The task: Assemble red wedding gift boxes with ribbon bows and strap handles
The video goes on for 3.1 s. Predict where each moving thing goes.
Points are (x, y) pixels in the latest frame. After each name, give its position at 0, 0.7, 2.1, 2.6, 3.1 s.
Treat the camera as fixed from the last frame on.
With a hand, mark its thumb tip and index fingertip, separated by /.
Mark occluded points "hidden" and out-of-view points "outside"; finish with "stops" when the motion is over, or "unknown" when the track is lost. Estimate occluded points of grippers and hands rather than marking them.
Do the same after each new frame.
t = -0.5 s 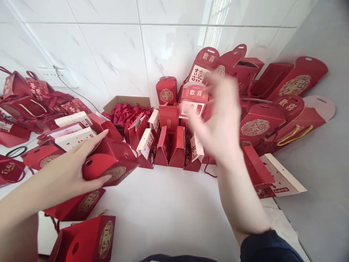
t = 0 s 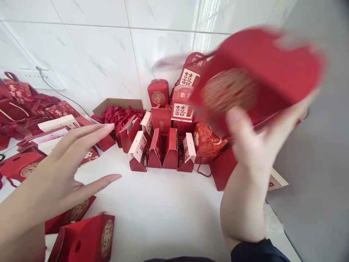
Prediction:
bright red gift box with gold lettering and red cord: (254, 82) (254, 87) stops
small red gift box with gold emblem and red cord: (72, 213) (72, 213) (109, 191) (108, 189) (114, 191)
large red gift box with gold rope handles: (85, 239) (85, 239) hidden hidden (316, 74)
left hand: (116, 175)/(113, 129) (100, 146)/(93, 136) (115, 190)/(106, 171) (113, 186)/(104, 169) (118, 194)/(111, 170)
right hand: (227, 114)/(295, 49) (242, 98)/(272, 72) unknown

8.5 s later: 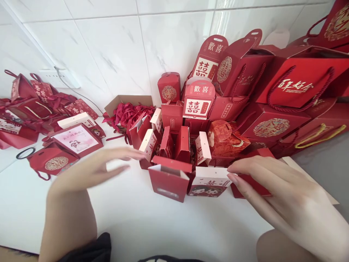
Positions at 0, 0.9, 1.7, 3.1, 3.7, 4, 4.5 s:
white and red box with cartoon couple: (210, 182) (208, 182) (209, 185) (207, 191) stops
gold strap handle: hidden hidden (114, 165) (175, 153) (203, 163) (204, 162) (216, 168)
left hand: (127, 164)/(141, 154) (121, 162)/(118, 162) (124, 156)/(119, 157) (162, 150)/(156, 133) (192, 164)/(207, 159) (189, 162)/(211, 159) (201, 168)/(217, 163)
right hand: (237, 177)/(232, 176) (228, 173)/(225, 172) (228, 174)/(226, 175) (209, 179)/(196, 165) (209, 168)/(206, 175) (205, 167)/(203, 175) (223, 178)/(225, 195)

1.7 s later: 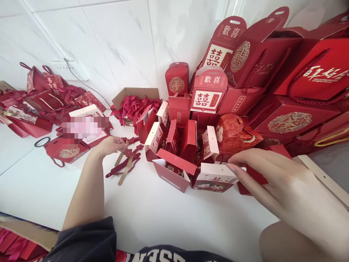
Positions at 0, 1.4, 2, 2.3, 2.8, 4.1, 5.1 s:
white and red box with cartoon couple: (215, 178) (215, 183) (215, 183) (215, 183) (215, 183) (226, 174) (230, 173)
gold strap handle: (121, 155) (183, 144) (212, 155) (212, 154) (226, 160) (217, 203) (218, 185)
left hand: (130, 147)/(125, 148) (169, 140)/(163, 123) (200, 156)/(217, 151) (197, 154)/(220, 151) (209, 160)/(227, 155) (211, 170)/(222, 168) (220, 173)/(218, 179)
right hand: (237, 168)/(235, 168) (218, 171)/(205, 156) (219, 160)/(214, 168) (214, 159)/(211, 167) (233, 170)/(235, 188) (237, 185)/(235, 185) (233, 180)/(230, 178)

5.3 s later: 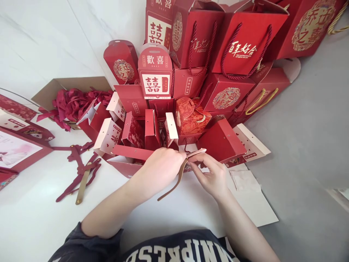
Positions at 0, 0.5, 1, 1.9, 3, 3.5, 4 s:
white and red box with cartoon couple: (189, 160) (192, 168) (189, 173) (188, 171) (187, 165) stops
gold strap handle: (176, 183) (185, 170) (181, 144) (183, 144) (188, 157) (185, 189) (193, 196)
left hand: (176, 162)/(179, 168) (187, 162)/(184, 169) (192, 163)/(186, 165) (193, 163)/(179, 168) (179, 162)/(178, 170) (182, 160)/(183, 166) (182, 159)/(182, 167)
right hand: (192, 162)/(190, 162) (193, 163)/(201, 166) (199, 168)/(197, 167) (188, 167)/(191, 162) (190, 167)/(188, 166) (193, 166)/(188, 163) (190, 168)/(187, 164)

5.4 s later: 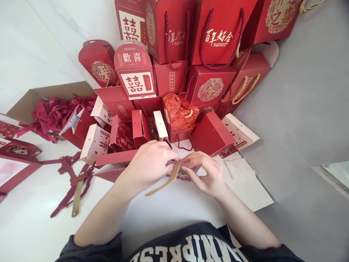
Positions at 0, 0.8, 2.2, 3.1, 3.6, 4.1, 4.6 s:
white and red box with cartoon couple: (181, 172) (180, 172) (180, 182) stops
gold strap handle: (166, 183) (180, 157) (172, 169) (172, 171) (173, 172) (171, 171) (170, 170)
left hand: (175, 161)/(174, 168) (177, 165)/(171, 172) (172, 171)/(166, 177) (171, 171)/(164, 178) (172, 173)/(168, 179) (172, 174)/(164, 178) (172, 172)/(162, 176)
right hand: (185, 170)/(185, 170) (186, 148)/(181, 148) (178, 168)/(177, 169) (180, 169)/(176, 171) (178, 172)/(177, 173) (179, 171)/(175, 174) (179, 169)/(177, 174)

